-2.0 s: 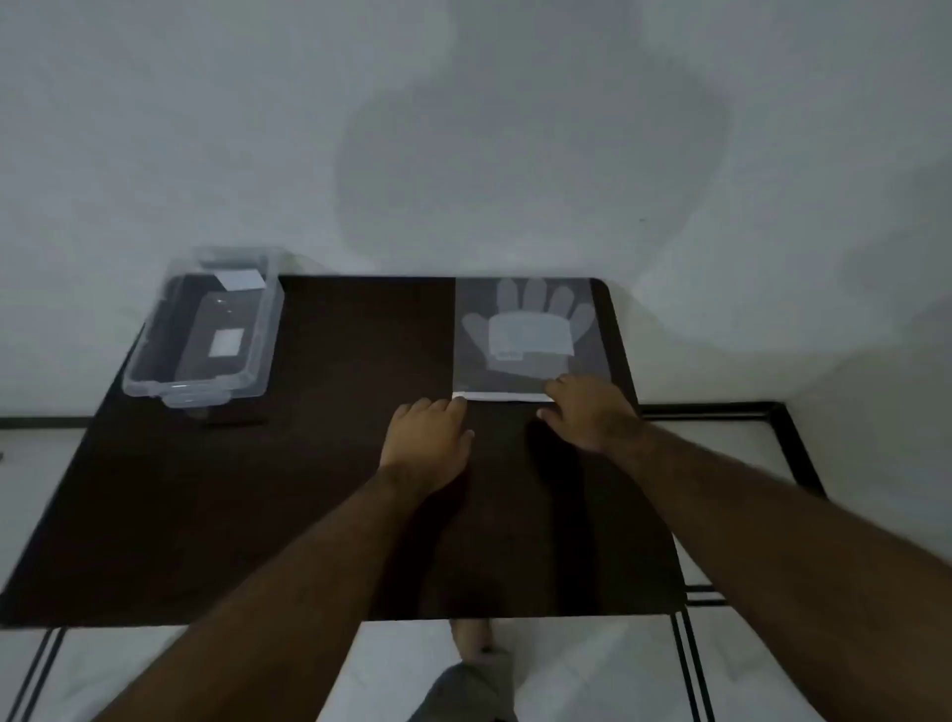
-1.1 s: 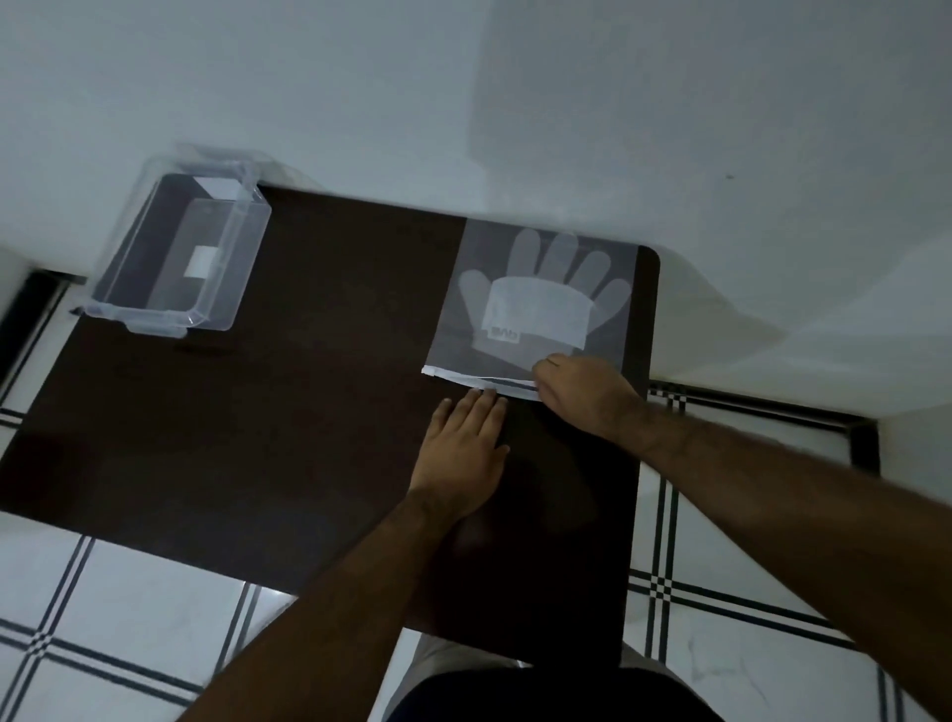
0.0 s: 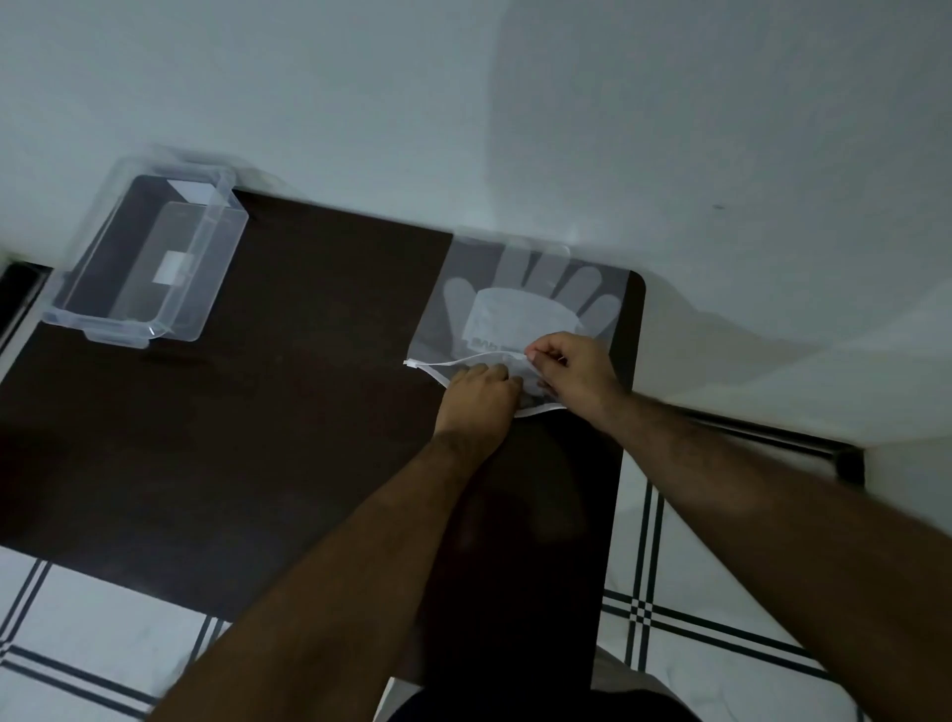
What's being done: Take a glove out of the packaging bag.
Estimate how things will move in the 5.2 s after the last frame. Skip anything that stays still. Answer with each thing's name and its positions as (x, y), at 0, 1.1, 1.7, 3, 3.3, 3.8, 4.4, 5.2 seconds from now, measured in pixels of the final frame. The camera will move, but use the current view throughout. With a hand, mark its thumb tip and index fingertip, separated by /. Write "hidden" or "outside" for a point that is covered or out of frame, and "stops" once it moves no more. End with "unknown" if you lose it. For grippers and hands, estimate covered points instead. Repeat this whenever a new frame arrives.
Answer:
clear plastic glove: (525, 316) (516, 325) (479, 420) (437, 513) (430, 521) (432, 524) (433, 523) (443, 524)
left hand: (521, 396)/(516, 388) (503, 415)/(502, 415) (477, 506)/(477, 506) (409, 664)/(413, 617) (353, 676)/(376, 622) (356, 670)/(379, 618) (363, 669)/(383, 612) (288, 556)/(297, 538)
right hand: (533, 355)/(529, 354) (520, 356)/(524, 319) (512, 351)/(516, 317) (436, 526)/(446, 490) (385, 575)/(399, 535) (391, 600)/(404, 561) (395, 609)/(413, 569) (310, 558)/(338, 548)

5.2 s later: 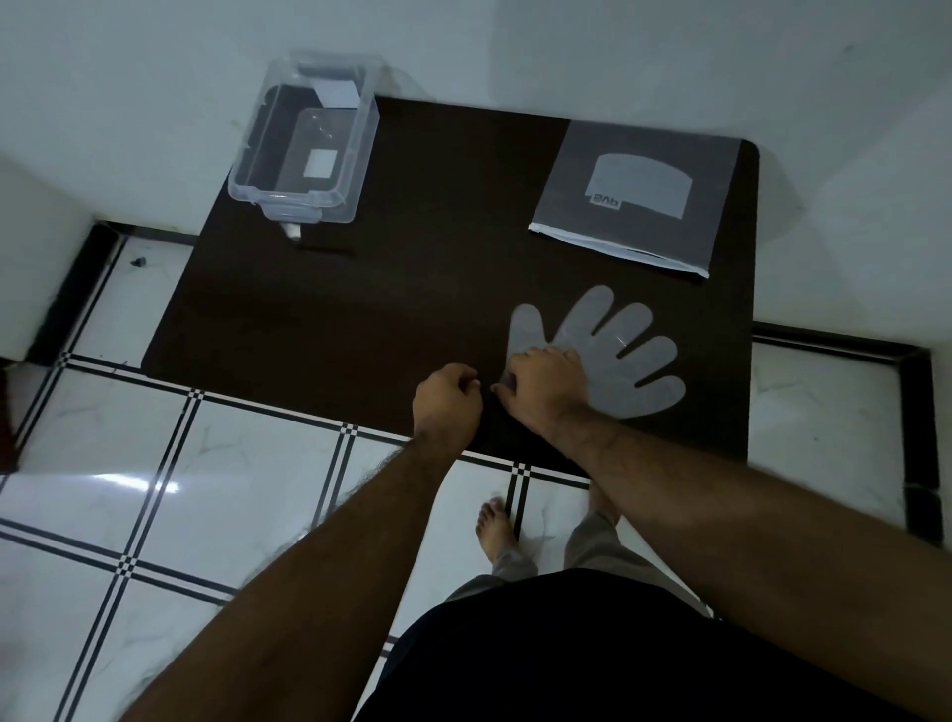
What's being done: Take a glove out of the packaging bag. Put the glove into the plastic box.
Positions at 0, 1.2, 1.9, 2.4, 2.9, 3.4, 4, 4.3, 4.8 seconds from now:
clear plastic glove: (591, 365) (595, 359) (588, 356) (585, 358) (605, 359) (634, 369) (738, 304) (804, 237) (791, 139)
clear plastic glove: hidden hidden (524, 371) (538, 388) (557, 386) (564, 380) (598, 377) (573, 384) (573, 384)
left hand: (472, 381)/(473, 372) (522, 370)/(524, 361) (500, 357)/(499, 345) (540, 396)/(547, 375) (559, 386)/(558, 377) (593, 387)/(588, 377) (606, 377)/(595, 372) (652, 215)/(651, 131) (732, 59)/outside
right hand: (493, 381)/(511, 377) (533, 367)/(534, 373) (544, 359)/(544, 368) (570, 359)/(562, 366) (623, 358)/(615, 361) (675, 352)/(665, 351) (751, 232)/(741, 239) (781, 143)/(769, 146) outside

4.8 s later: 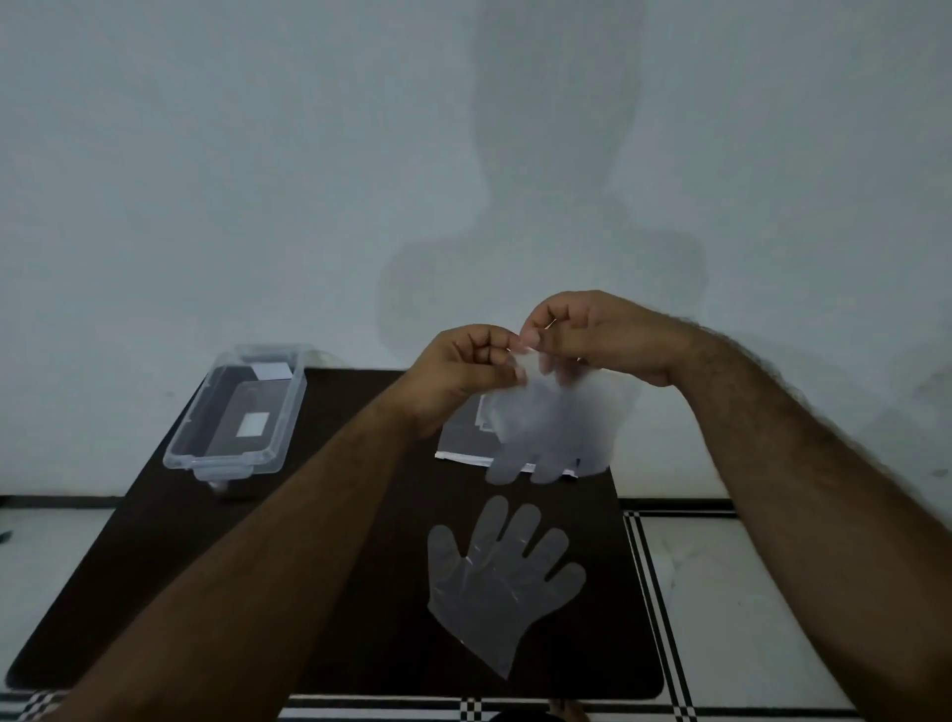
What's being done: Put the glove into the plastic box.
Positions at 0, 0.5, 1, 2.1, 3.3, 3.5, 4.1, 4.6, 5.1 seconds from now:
clear plastic glove: (555, 417) (464, 399) (361, 392) (207, 289) (236, 392) (239, 403) (235, 417) stops
left hand: (516, 380)/(525, 351) (414, 362)/(419, 352) (298, 337)/(301, 346) (137, 240)/(145, 246) (191, 426)/(195, 427) (196, 431)/(200, 433) (198, 449)/(206, 449) (210, 436)/(216, 443) (209, 450)/(213, 451)
right hand: (524, 343)/(527, 344) (505, 359)/(499, 350) (397, 326)/(399, 322) (211, 234)/(221, 236) (249, 433)/(255, 434) (257, 445)/(261, 442) (249, 449)/(256, 446) (255, 447)/(253, 429) (264, 447)/(267, 439)

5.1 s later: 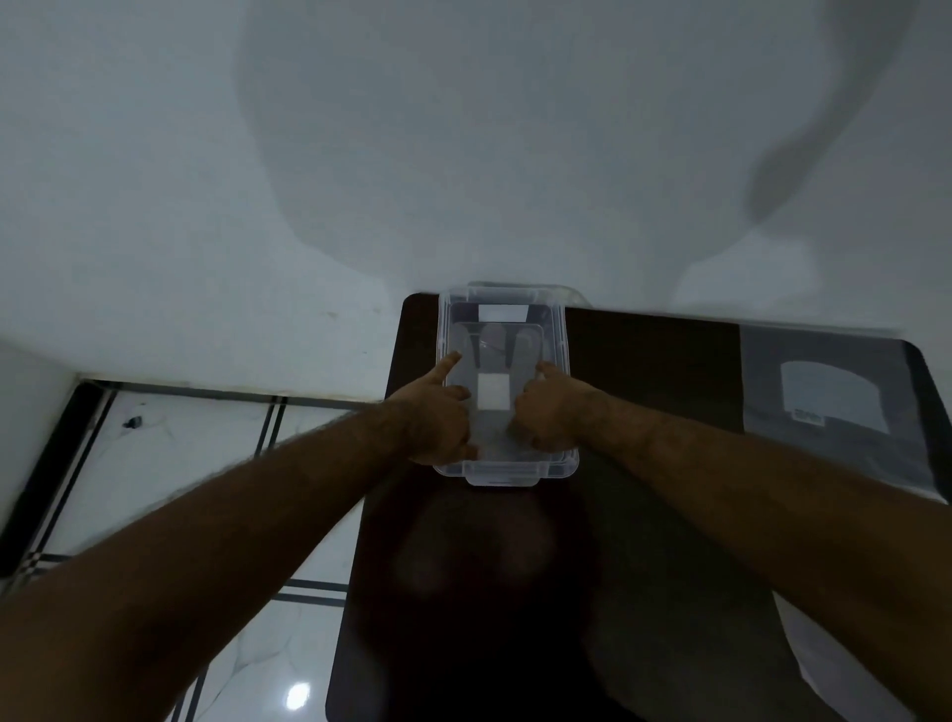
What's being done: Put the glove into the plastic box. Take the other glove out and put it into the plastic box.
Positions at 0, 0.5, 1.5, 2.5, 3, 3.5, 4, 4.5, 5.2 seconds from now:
clear plastic glove: (826, 667) (826, 667) (894, 681) (888, 628) (576, 399) (496, 263) (511, 305) (503, 331) (499, 367)
left hand: (476, 448)/(460, 435) (529, 464)/(500, 458) outside/(832, 700) (794, 573)/(807, 570) (492, 310)/(492, 306) (420, 187)/(422, 192) (455, 310)/(456, 306) (457, 373)/(458, 368) (466, 400)/(469, 392)
right hand: (536, 440)/(524, 421) (566, 456)/(554, 444) outside outside (647, 318)/(638, 305) (557, 199)/(556, 185) (569, 317)/(562, 308) (553, 371)/(541, 364) (528, 414)/(528, 403)

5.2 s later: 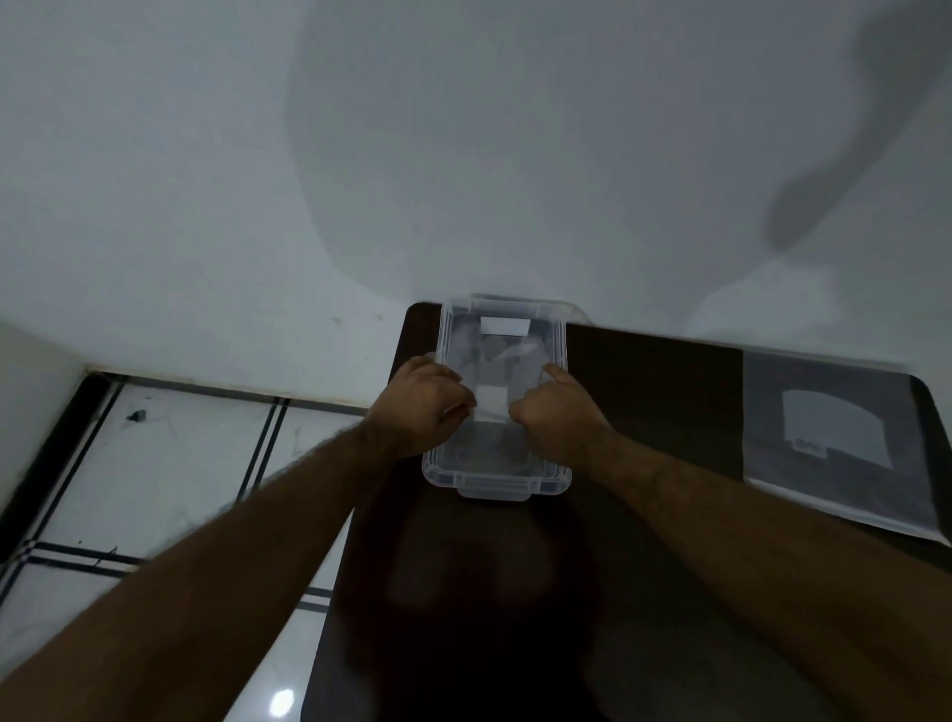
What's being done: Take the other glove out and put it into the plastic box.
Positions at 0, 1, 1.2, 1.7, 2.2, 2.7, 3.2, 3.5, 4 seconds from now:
clear plastic glove: (498, 380) (494, 402) (496, 401) (492, 397) stops
left hand: (463, 411)/(466, 403) (460, 449)/(465, 449) (461, 451)/(466, 449) (462, 441)/(468, 439) (458, 427)/(463, 423) (463, 472)/(448, 443) (475, 481)/(448, 453) (497, 448)/(464, 413) (489, 453)/(462, 410)
right hand: (525, 428)/(525, 417) (498, 408)/(513, 393) (499, 385)/(505, 364) (489, 434)/(503, 415) (528, 449)/(525, 429) (485, 417)/(517, 427) (490, 437)/(501, 402) (490, 444)/(510, 400) (488, 447)/(520, 423)

